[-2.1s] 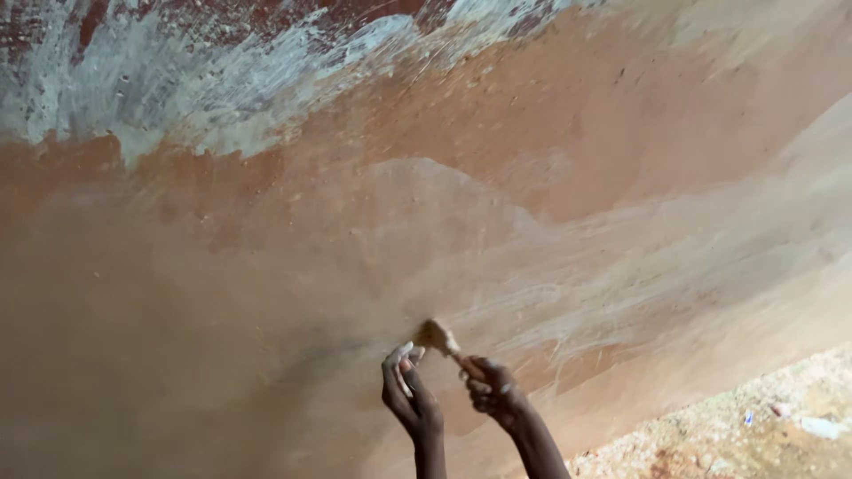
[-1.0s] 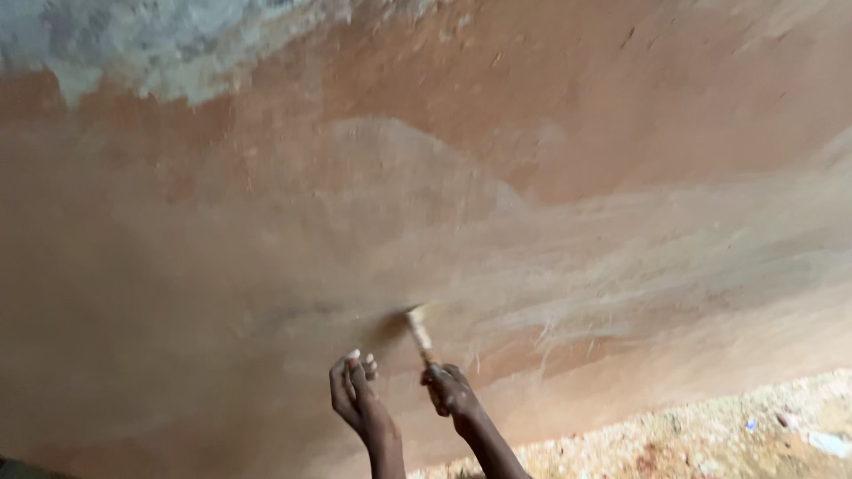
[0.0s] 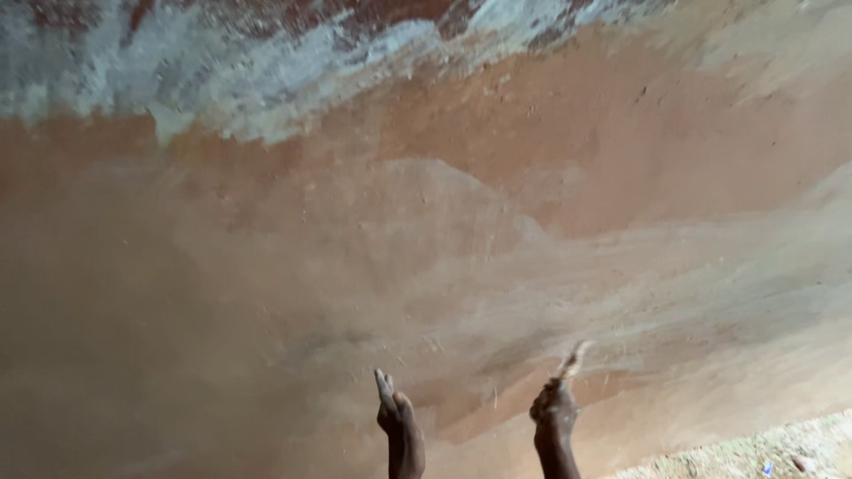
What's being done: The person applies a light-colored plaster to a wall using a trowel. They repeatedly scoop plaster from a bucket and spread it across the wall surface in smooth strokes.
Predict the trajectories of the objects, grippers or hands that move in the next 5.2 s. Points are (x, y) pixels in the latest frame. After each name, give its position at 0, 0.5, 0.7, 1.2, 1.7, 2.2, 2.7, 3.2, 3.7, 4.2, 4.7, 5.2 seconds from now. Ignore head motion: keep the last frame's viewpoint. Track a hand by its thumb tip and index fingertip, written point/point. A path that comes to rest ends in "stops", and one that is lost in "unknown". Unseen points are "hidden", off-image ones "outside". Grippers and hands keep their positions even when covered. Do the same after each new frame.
wooden-handled paintbrush: (570, 366) (430, 394) (371, 406) (474, 421) outside (576, 381) (531, 320) (409, 426) (766, 293) (373, 412) (607, 277) (640, 435)
left hand: (404, 386)/(391, 376) (340, 417)/(303, 406) (302, 423)/(272, 414) (225, 476)/(203, 456) outside/(159, 473) (371, 444)/(341, 431) (284, 442)/(247, 427) (415, 419)/(382, 413) (453, 395)/(428, 385) (425, 404)/(391, 394) (435, 405)/(395, 396) outside
right hand: (559, 379)/(547, 382) (379, 459)/(382, 451) (391, 439)/(388, 450) (456, 423)/(449, 437) outside (561, 394)/(553, 400) (522, 354)/(516, 373) (451, 448)/(446, 462) (727, 313)/(711, 321) (420, 444)/(420, 454) (627, 304)/(600, 309) (648, 464)/outside

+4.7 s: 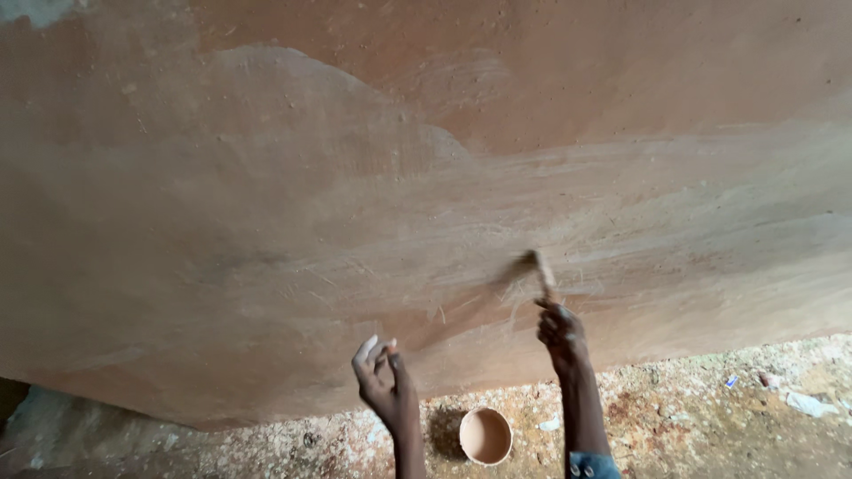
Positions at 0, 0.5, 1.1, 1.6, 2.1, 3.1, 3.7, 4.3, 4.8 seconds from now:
wooden-handled paintbrush: (547, 281) (542, 380) (432, 478) (410, 427) (453, 408) (177, 331) (392, 287) (378, 284) (275, 325)
left hand: (391, 350)/(373, 341) (356, 429)/(347, 421) outside (407, 462)/(386, 441) (435, 446)/(411, 431) (168, 363)/(143, 356) (247, 326)/(239, 317) (258, 319)/(257, 306) (199, 316)/(211, 304)
right hand: (552, 303)/(536, 301) (539, 397)/(531, 403) outside (405, 430)/(407, 428) (448, 414)/(446, 409) (192, 335)/(185, 339) (402, 300)/(391, 308) (386, 297)/(369, 295) (288, 328)/(286, 340)

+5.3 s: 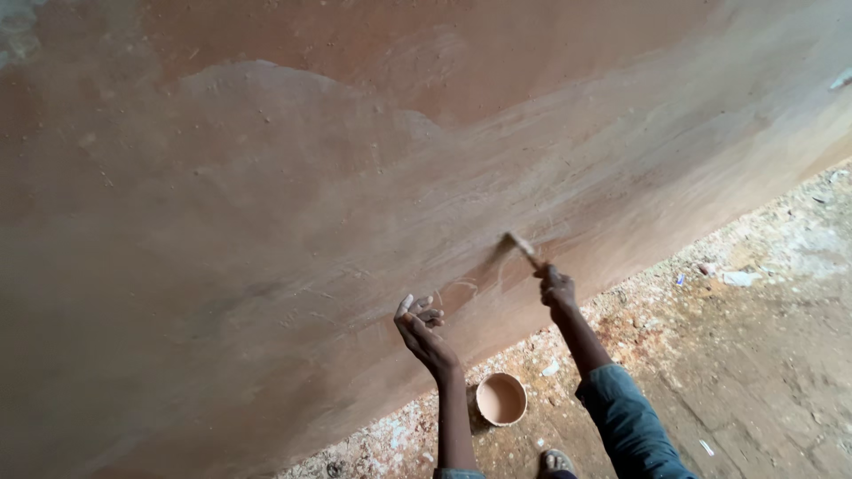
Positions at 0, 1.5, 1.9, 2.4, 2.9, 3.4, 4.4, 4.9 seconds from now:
wooden-handled paintbrush: (528, 253) (646, 231) (529, 259) (525, 260) (632, 236) (464, 308) (560, 244) (500, 289)
left hand: (406, 314)/(409, 297) (507, 273)/(499, 268) (502, 282)/(463, 295) (494, 284)/(470, 285) (488, 298)/(465, 298) (454, 321)/(432, 321) (491, 297)/(476, 292) (483, 294)/(469, 288)
right hand: (548, 259)/(534, 273) (644, 238)/(630, 249) (537, 278)/(530, 286) (542, 275)/(535, 285) (628, 242)/(613, 250) (488, 310)/(490, 327) (562, 261)/(559, 269) (519, 301)/(524, 312)

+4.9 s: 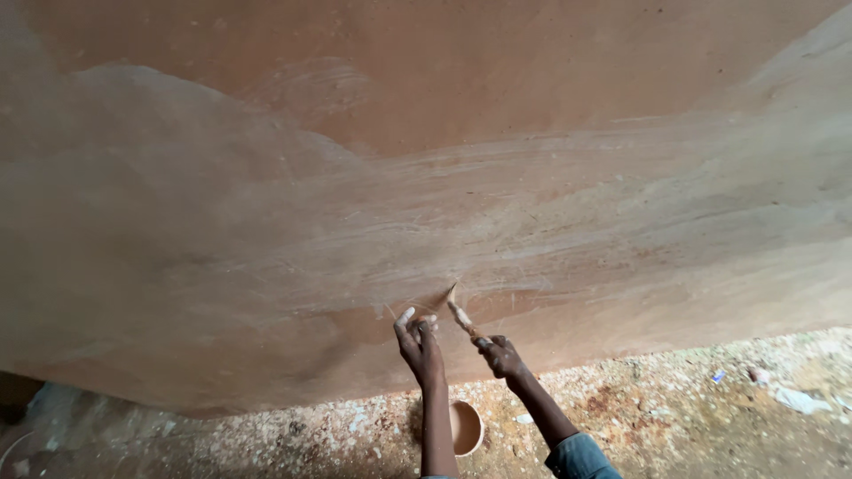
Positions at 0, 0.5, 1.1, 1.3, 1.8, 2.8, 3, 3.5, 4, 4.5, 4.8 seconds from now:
wooden-handled paintbrush: (463, 319) (578, 314) (440, 338) (492, 297) (580, 313) (435, 308) (511, 312) (404, 329) (423, 329) (559, 294) (596, 314)
left hand: (423, 320)/(414, 309) (441, 316)/(429, 306) (434, 309)/(419, 296) (433, 313)/(417, 297) (404, 347)/(386, 333) (345, 317)/(334, 301) (339, 318)/(330, 303) (334, 315)/(358, 294) (371, 318)/(395, 295) (414, 312)/(434, 296) (422, 317)/(428, 309)
right hand: (477, 338)/(479, 351) (573, 317)/(565, 330) (450, 346)/(448, 346) (506, 318)/(496, 328) (557, 321)/(546, 323) (448, 318)/(440, 332) (518, 318)/(498, 330) (395, 341)/(399, 347) (420, 337)/(420, 333) (562, 314)/(547, 322) (584, 322)/(571, 327)

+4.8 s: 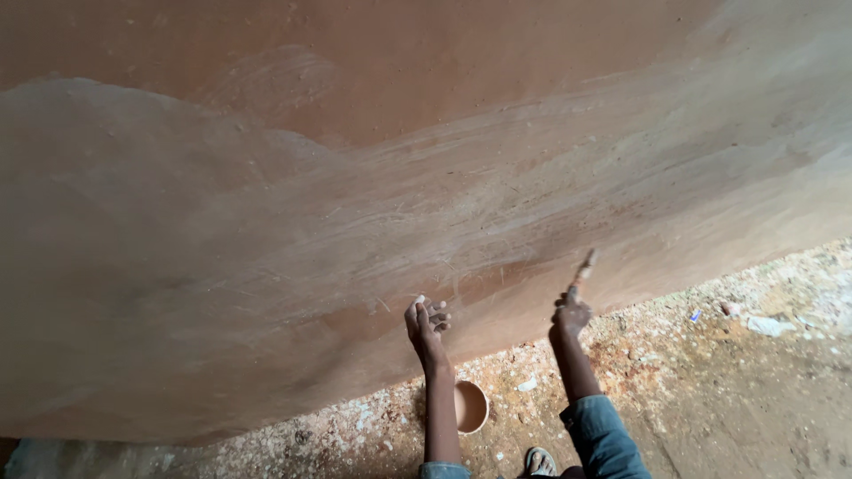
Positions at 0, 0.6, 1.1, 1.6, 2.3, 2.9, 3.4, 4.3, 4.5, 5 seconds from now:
wooden-handled paintbrush: (582, 275) (431, 326) (510, 386) (521, 440) (476, 404) (476, 411) (485, 373) (419, 311) (352, 337) (222, 395)
left hand: (418, 305)/(421, 297) (359, 378)/(374, 361) (379, 449)/(391, 448) outside (464, 426)/(452, 435) (460, 449)/(447, 455) (384, 433)/(373, 433) (311, 348)/(309, 339) (266, 365)/(267, 353) (224, 378)/(223, 372)
right hand: (572, 285)/(560, 292) (450, 341)/(448, 358) (515, 387)/(517, 402) (517, 440)/(529, 453) (478, 425)/(486, 418) (473, 420)/(488, 426) (490, 387)/(495, 403) (405, 324)/(412, 335) (336, 354)/(347, 366) (238, 419)/(239, 398)

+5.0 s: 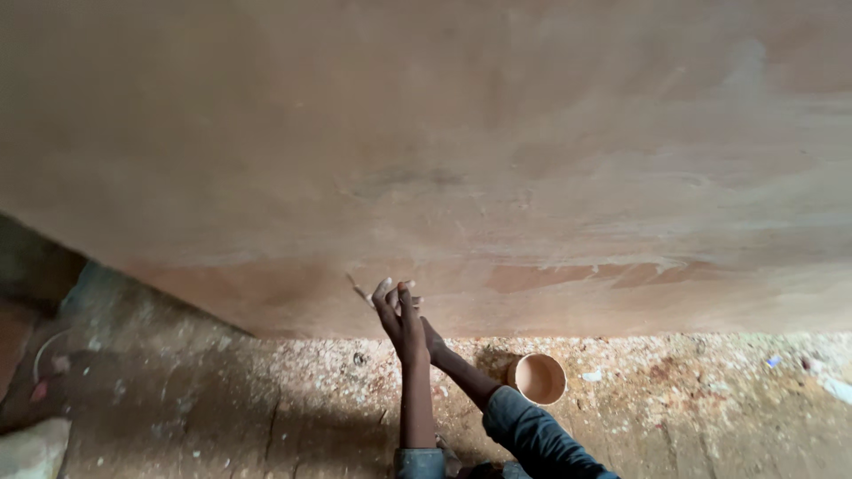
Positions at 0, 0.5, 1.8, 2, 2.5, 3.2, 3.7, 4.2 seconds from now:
wooden-handled paintbrush: (371, 301) (529, 277) (467, 285) (431, 315) (575, 283) (781, 317) (584, 314) (655, 285)
left hand: (401, 286)/(390, 279) (466, 265)/(456, 258) (396, 298)/(398, 291) (397, 292)/(401, 287) (516, 274)/(519, 272) (602, 279)/(605, 280) (597, 276)/(599, 275) (608, 280)/(609, 280)
right hand: (386, 329)/(385, 309) (539, 299)/(534, 307) (469, 318)/(476, 308) (444, 332)/(443, 336) (584, 304)/(585, 312) (772, 323)/(753, 325) (587, 319)/(583, 317) (663, 302)/(656, 302)

